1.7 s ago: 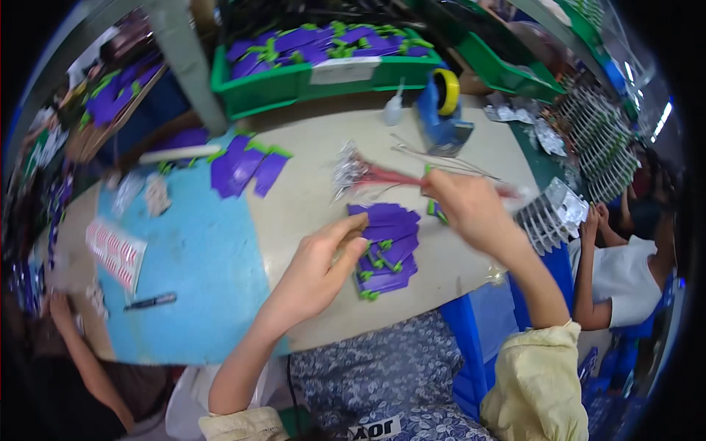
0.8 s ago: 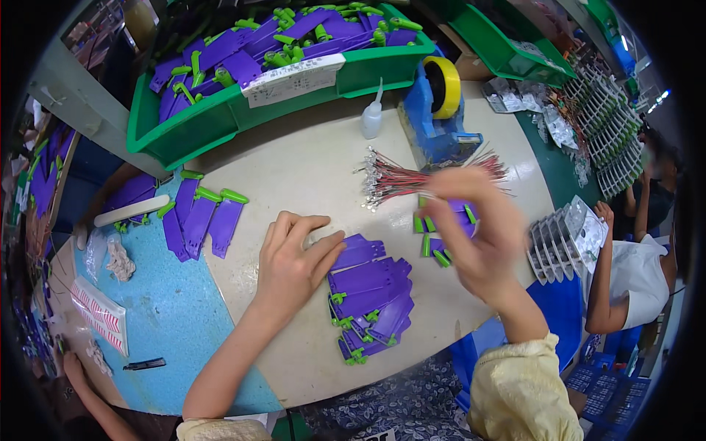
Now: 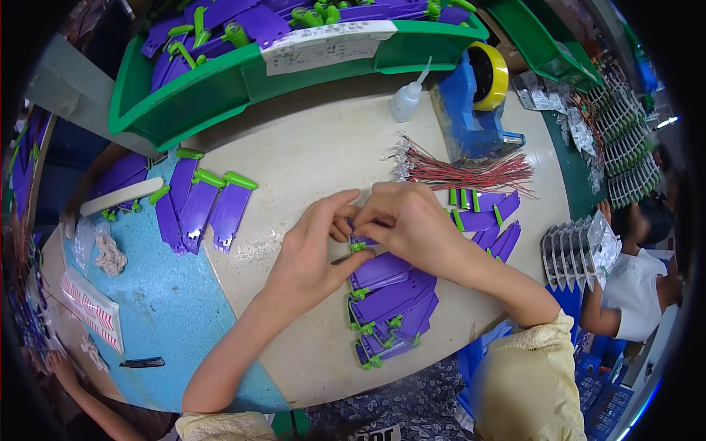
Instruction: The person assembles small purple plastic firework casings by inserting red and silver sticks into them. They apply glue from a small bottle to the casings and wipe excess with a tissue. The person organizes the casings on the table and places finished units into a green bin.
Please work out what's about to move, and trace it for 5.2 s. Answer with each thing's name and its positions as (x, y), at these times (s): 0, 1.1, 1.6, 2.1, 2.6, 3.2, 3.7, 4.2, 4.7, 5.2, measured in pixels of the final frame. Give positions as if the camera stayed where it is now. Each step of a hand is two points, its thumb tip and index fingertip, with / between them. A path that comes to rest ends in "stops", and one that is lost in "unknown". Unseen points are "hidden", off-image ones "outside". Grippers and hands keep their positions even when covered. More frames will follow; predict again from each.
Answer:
purple casing with green tip: (366, 239) (367, 228) (380, 218) (387, 214) (374, 218) (375, 217) (359, 196) stops
purple casing with green tip: hidden hidden (382, 272) (382, 272) (382, 272) (382, 272) (392, 260) (380, 258) (380, 245) (381, 242)
thin red wire with silver tip: hidden hidden (383, 218) (394, 214) (379, 218) (379, 217) (362, 199) stops
left hand: (364, 255)/(358, 198) (366, 254)/(351, 234) (370, 263)/(357, 242) (371, 262)/(347, 244) (367, 251)/(373, 188) (367, 254)/(372, 226) (368, 287)/(375, 271) (374, 272)/(374, 226) (376, 267)/(364, 232) (373, 266)/(359, 248)
right hand: (365, 230)/(365, 224) (376, 247)/(367, 242) (400, 212)/(404, 205) (515, 128)/(506, 141) (517, 170)/(518, 176) (414, 208)/(407, 195) (398, 145)/(396, 129) (378, 250)/(383, 243) (382, 248)/(383, 244) (382, 247)/(383, 238)

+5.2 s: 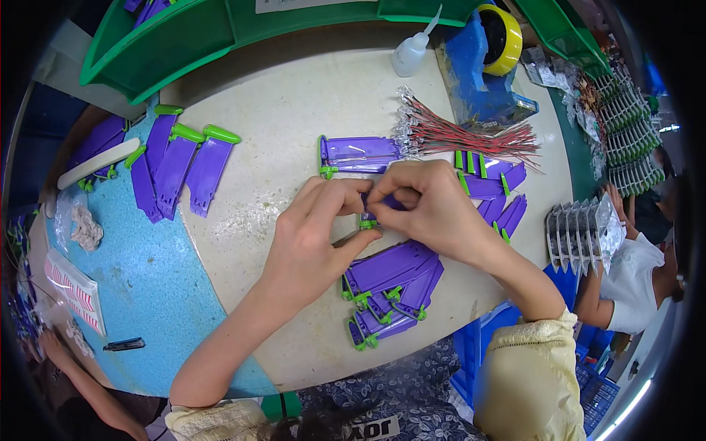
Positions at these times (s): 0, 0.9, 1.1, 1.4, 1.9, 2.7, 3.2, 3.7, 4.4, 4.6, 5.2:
purple casing with green tip: (382, 204) (376, 206) (375, 201) (385, 189) (390, 184) (388, 176) (361, 150) stops
purple casing with green tip: hidden hidden hidden (386, 252) (386, 252) (386, 252) (390, 226) (379, 194) (379, 193) (368, 200) (374, 198)
thin red wire with silver tip: (367, 207) (381, 196) (383, 194) (388, 191) (393, 186) (392, 175) (365, 155) stops
thin red wire with silver tip: hidden hidden hidden hidden hidden hidden hidden (407, 109) (423, 179) hidden hidden
left hand: (370, 233)/(355, 211) (375, 236)/(361, 211) (372, 235)/(357, 208) (372, 235)/(358, 220) (373, 237)/(349, 220) (374, 221)/(381, 173) (367, 255)/(385, 229) (355, 225)/(366, 193) (356, 223)/(359, 180) (364, 227)/(363, 170) (366, 223)/(360, 171)
right hand: (380, 212)/(381, 202) (382, 226)/(374, 218) (386, 218)/(375, 210) (401, 188)/(407, 188) (524, 86)/(522, 103) (391, 211)/(377, 190) (425, 95)/(428, 93) (412, 113)/(414, 104) (426, 175)/(429, 163) (373, 202)/(374, 193) (379, 212)/(381, 204)

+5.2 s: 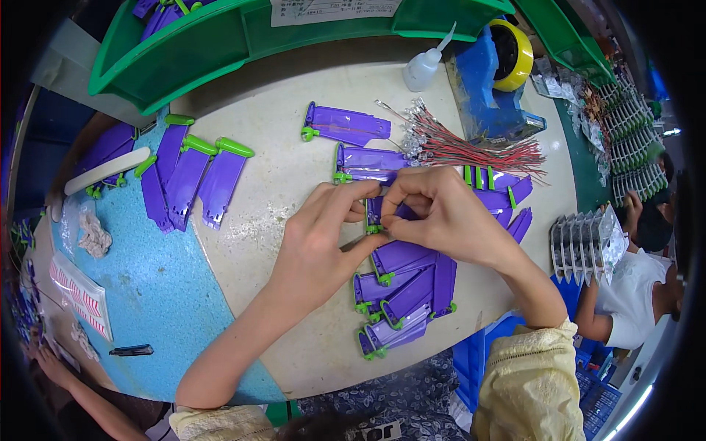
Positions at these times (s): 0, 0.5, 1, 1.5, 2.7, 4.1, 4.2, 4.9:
purple casing with green tip: (386, 212) (387, 207) (388, 209) (388, 205) (386, 209) (407, 186) (401, 191) (376, 171)
purple casing with green tip: hidden hidden hidden hidden hidden (402, 250) (402, 250) (416, 247)
thin red wire with silver tip: hidden hidden hidden hidden hidden (415, 187) (409, 191) (381, 175)
left hand: (378, 237)/(374, 186) (378, 236)/(371, 188) (380, 232)/(364, 204) (383, 232)/(367, 203) (383, 236)/(368, 206) (383, 235)/(386, 193) (384, 234)/(391, 168) (402, 265)/(412, 242)
right hand: (391, 226)/(394, 219) (387, 216)/(389, 207) (387, 212)/(390, 204) (397, 224)/(391, 212) (386, 230)/(378, 222) (516, 146)/(519, 162) (487, 192)/(477, 193) (395, 95)/(400, 92)

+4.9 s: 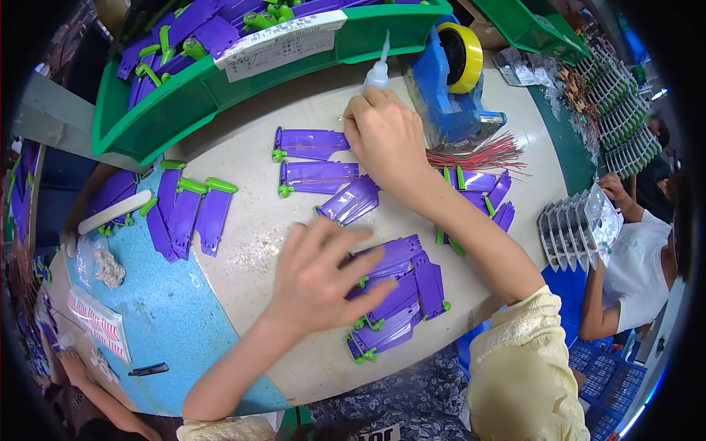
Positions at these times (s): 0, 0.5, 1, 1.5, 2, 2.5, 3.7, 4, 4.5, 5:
purple casing with green tip: (388, 256) (361, 245) (354, 229) (356, 218) (359, 213) (358, 214) (325, 205) stops
purple casing with green tip: hidden hidden hidden hidden hidden hidden (355, 254) (352, 249) (358, 230) (362, 227)
thin red wire with silver tip: hidden (340, 236) (349, 228) (357, 221) (365, 215) (365, 212) (330, 215) stops
thin red wire with silver tip: hidden hidden hidden hidden hidden hidden (337, 252) (344, 247) (358, 236) (365, 230)
left hand: (375, 274)/(380, 252) (350, 262)/(337, 218) (353, 258)/(335, 221) (356, 266)/(335, 253) (358, 266)/(341, 248) (358, 255)/(357, 194) (350, 272)/(339, 229) (355, 272)/(339, 230) (354, 273)/(332, 265) (356, 274)/(332, 263)
right hand: (351, 118)/(356, 114) (352, 235)/(357, 228) (358, 244)/(353, 240) (371, 205)/(380, 206) (493, 96)/(487, 114) (369, 253)/(354, 238) (353, 248)/(353, 240) (363, 266)/(354, 259) (377, 227)/(382, 224) (391, 229)/(395, 227)

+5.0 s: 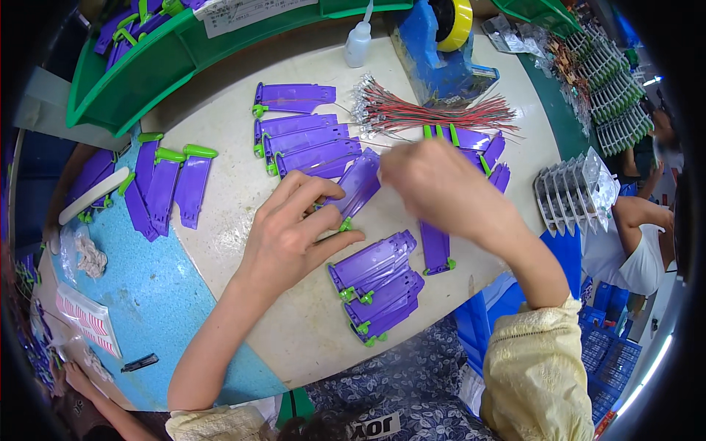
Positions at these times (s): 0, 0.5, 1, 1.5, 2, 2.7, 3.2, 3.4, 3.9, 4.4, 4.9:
purple casing with green tip: (356, 185) (354, 184) (354, 182) (355, 185) (324, 172) stops
purple casing with green tip: hidden hidden hidden (365, 261) (359, 237) (351, 224) (355, 201) (361, 198) (360, 196) (363, 193) (332, 174)
purple casing with green tip: hidden hidden hidden hidden hidden (381, 264) (381, 264) (381, 264) (381, 264) (381, 264) (391, 243)
thin red wire with silver tip: (361, 187) (362, 182) (361, 182) (363, 182) (333, 185) (333, 185) (333, 185) (333, 185) hidden hidden hidden
thin red wire with silver tip: hidden hidden hidden hidden hidden hidden (355, 214) (365, 206) (374, 196) (370, 195) (342, 198)
left hand: (351, 239)/(325, 226) (352, 235)/(334, 222) (355, 236)/(341, 200) (351, 232)/(346, 206) (343, 262)/(351, 238) (350, 248)/(334, 207) (354, 244)/(332, 229) (357, 247)/(341, 230) (359, 248)/(332, 238) (358, 242)/(352, 201) (364, 271)/(364, 249)
right hand: (388, 188)/(392, 185) (446, 97)/(450, 90) (475, 104)/(481, 120) (370, 204)/(359, 190) (382, 75)/(384, 67) (359, 242)/(350, 236) (367, 210)/(366, 206) (378, 186)/(383, 182) (480, 79)/(479, 96) (371, 227)/(355, 212) (391, 139)/(396, 125)

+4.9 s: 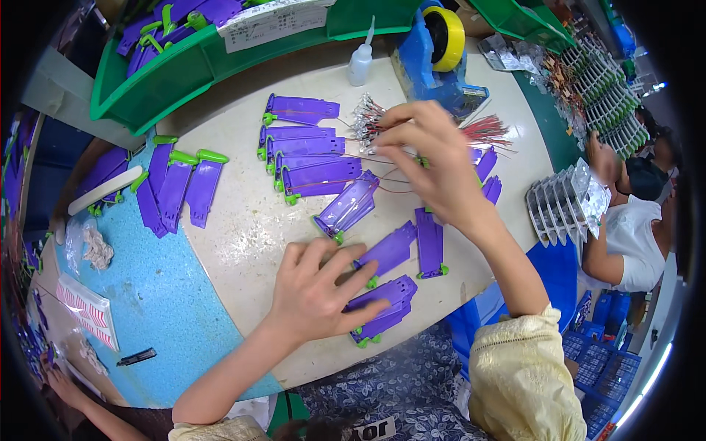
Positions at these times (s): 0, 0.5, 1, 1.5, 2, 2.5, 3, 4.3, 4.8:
purple casing with green tip: (386, 250) (352, 239) (356, 214) (360, 213) (360, 215) (359, 213) (357, 215) (335, 210) (335, 210)
purple casing with green tip: hidden (377, 293) (377, 293) (377, 293) (377, 293) (377, 293) (377, 293) (359, 260) (358, 241)
thin red wire with silver tip: hidden hidden hidden (367, 217) (373, 209) (367, 211) (362, 216) (341, 213) (341, 213)
thin red wire with silver tip: hidden hidden hidden hidden hidden hidden (378, 163) (364, 246) (349, 254)
left hand: (361, 275)/(361, 253) (348, 259)/(333, 210) (353, 257)/(333, 238) (357, 259)/(341, 245) (355, 265)/(348, 232) (354, 257)/(345, 233) (349, 256)/(355, 229) (349, 286)/(351, 262) (354, 267)/(343, 226)
right hand: (387, 152)/(392, 139) (355, 248)/(354, 243) (353, 238)/(350, 235) (401, 172)/(400, 160) (464, 111)/(470, 125) (371, 244)/(357, 229) (398, 170)/(402, 166) (388, 254)/(391, 253) (361, 263)/(352, 256)

